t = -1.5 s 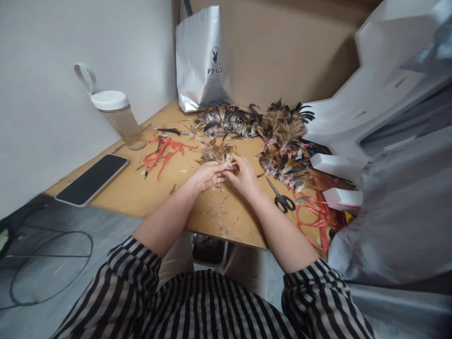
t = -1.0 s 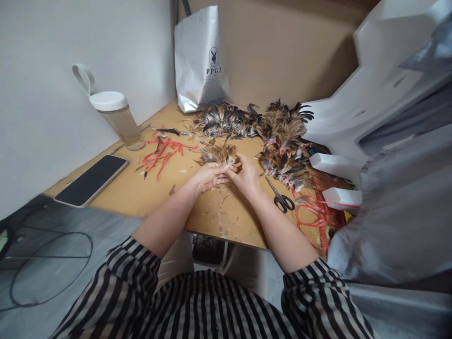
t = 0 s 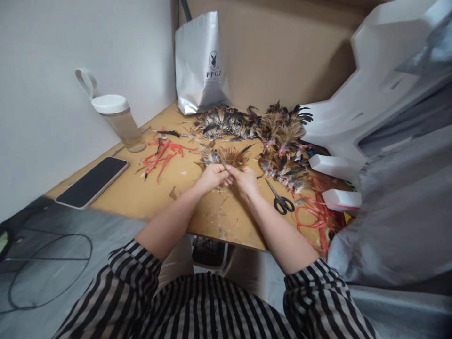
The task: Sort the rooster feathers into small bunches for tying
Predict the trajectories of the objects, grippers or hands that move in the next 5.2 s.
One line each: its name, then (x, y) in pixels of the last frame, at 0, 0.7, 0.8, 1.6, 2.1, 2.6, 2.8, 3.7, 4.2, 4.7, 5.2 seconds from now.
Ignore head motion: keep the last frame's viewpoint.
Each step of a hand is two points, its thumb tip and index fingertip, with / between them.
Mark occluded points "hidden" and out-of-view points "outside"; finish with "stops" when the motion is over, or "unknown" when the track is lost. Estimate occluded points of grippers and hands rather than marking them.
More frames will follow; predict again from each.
small bunch of brown rooster feathers: (234, 160) (225, 154) (220, 150) (165, 139) (144, 164) (156, 156) (162, 156) (171, 155) (181, 145) (184, 149) (208, 156)
length of red plastic string: hidden hidden hidden hidden hidden hidden hidden (179, 168) (192, 168) (194, 164) (220, 169)
left hand: (234, 173)/(233, 178) (230, 164)/(229, 171) (227, 161)/(227, 168) (179, 150)/(180, 150) (158, 168)/(155, 167) (167, 165)/(167, 165) (172, 165)/(171, 166) (180, 163)/(179, 164) (187, 155)/(187, 156) (190, 160)/(191, 160) (209, 168)/(213, 165)
right hand: (226, 165)/(233, 174) (231, 162)/(230, 162) (237, 160)/(233, 157) (248, 161)/(245, 154) (244, 163)/(243, 156) (232, 167)/(228, 163) (229, 168)/(226, 165) (229, 165)/(226, 163) (228, 161)/(224, 161) (231, 165)/(227, 164) (228, 170)/(222, 161)

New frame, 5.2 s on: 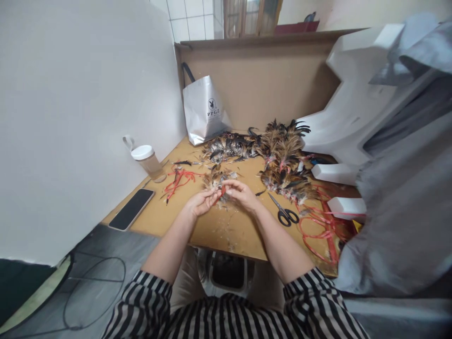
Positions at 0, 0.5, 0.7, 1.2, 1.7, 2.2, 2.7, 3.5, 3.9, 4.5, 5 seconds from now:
length of red plastic string: (223, 190) (228, 189) (230, 188) (229, 185) (229, 187) (229, 186) (230, 187) (226, 205) (226, 207) (227, 201) (222, 189)
left hand: (215, 190)/(218, 187) (220, 191)/(223, 190) (226, 192)/(228, 193) (225, 191)/(227, 191) (226, 191)/(226, 193) (225, 190)/(226, 191) (226, 190)/(227, 190) (228, 190)/(226, 192) (227, 191)/(224, 194) (225, 189)/(225, 187) (210, 187)/(212, 184)
right hand: (228, 191)/(223, 184) (229, 187)/(232, 189) (228, 186)/(233, 190) (229, 186)/(229, 189) (228, 189)/(230, 192) (230, 187)/(231, 188) (231, 187)/(231, 188) (229, 187)/(229, 189) (228, 189)/(230, 190) (229, 188)/(230, 191) (241, 180)/(241, 181)

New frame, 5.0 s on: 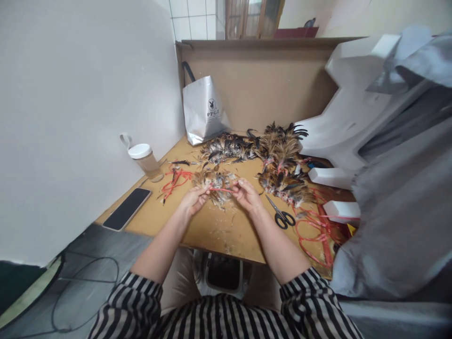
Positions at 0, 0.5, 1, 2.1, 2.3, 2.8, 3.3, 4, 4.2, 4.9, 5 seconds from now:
small bunch of brown rooster feathers: (203, 181) (173, 179) (224, 182) (223, 179) (224, 180) (221, 180) (222, 193) (226, 195) (226, 194) (237, 184) (236, 182)
length of red plastic string: (220, 190) (182, 196) stops
left hand: (208, 188)/(210, 185) (180, 186)/(178, 188) (231, 193)/(234, 192) (229, 190)/(228, 193) (231, 193)/(229, 196) (229, 191)/(227, 196) (229, 204)/(227, 208) (230, 206)/(228, 211) (232, 211)/(231, 215) (231, 191)/(230, 199) (230, 190)/(230, 196)
right hand: (239, 182)/(239, 183) (247, 178)/(248, 180) (245, 179)/(246, 180) (234, 188)/(233, 190) (233, 188)/(232, 190) (232, 190)/(232, 193) (227, 198)/(228, 201) (230, 200)/(231, 202) (227, 204)/(228, 206) (233, 192)/(235, 193) (233, 193)/(235, 194)

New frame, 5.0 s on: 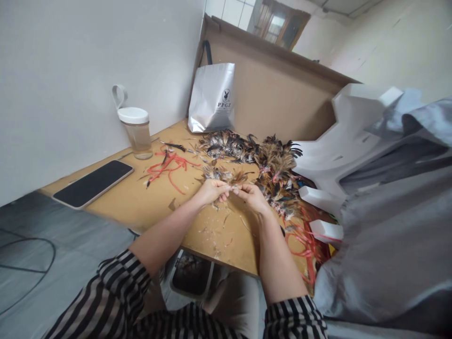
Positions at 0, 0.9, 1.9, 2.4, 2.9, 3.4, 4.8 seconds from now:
small bunch of brown rooster feathers: (239, 181) (236, 194) (235, 178) (240, 182) (240, 181) (236, 182) (228, 191)
left hand: (231, 187)/(230, 194) (232, 199)/(229, 207) (229, 188)/(230, 187) (230, 193)/(231, 192) (232, 191)/(230, 195) (235, 192)/(234, 194) (234, 203)/(231, 202)

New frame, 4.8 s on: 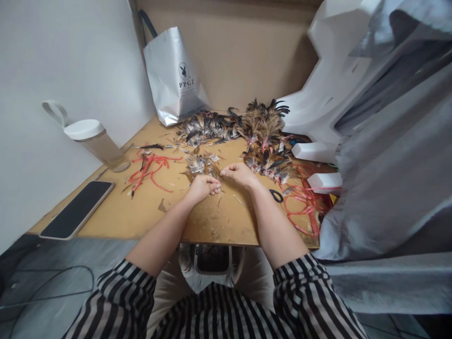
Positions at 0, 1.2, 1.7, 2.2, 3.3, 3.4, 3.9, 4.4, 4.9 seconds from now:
right hand: (221, 174)/(222, 177) (223, 184)/(222, 186) (223, 189)/(221, 191) (222, 186)/(219, 188) stops

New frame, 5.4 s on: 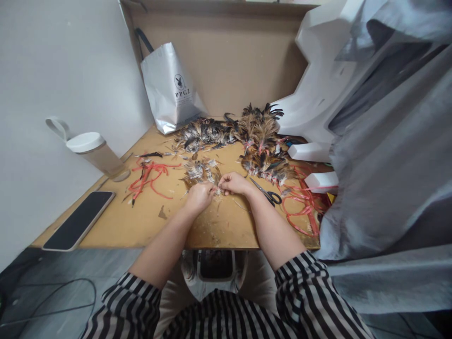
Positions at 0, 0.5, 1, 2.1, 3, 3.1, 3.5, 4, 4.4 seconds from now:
small bunch of brown rooster feathers: (215, 178) (215, 178) (216, 179) (202, 171) (212, 166) (215, 165) (214, 167) (212, 167) (210, 166)
left hand: (215, 191)/(215, 192) (214, 191)/(215, 193) (214, 192)/(215, 195) (217, 185)/(217, 182) (211, 178)/(209, 175) (211, 178)/(209, 175) (211, 178)/(208, 177) (212, 179)/(207, 178) (209, 177)/(206, 176)
right hand: (221, 188)/(220, 188) (222, 187)/(221, 186) (224, 187)/(222, 188) (216, 176)/(214, 175) (210, 180)/(215, 178) (211, 179)/(214, 177) (212, 178)/(213, 178) (213, 178)/(215, 179) (210, 175)/(214, 176)

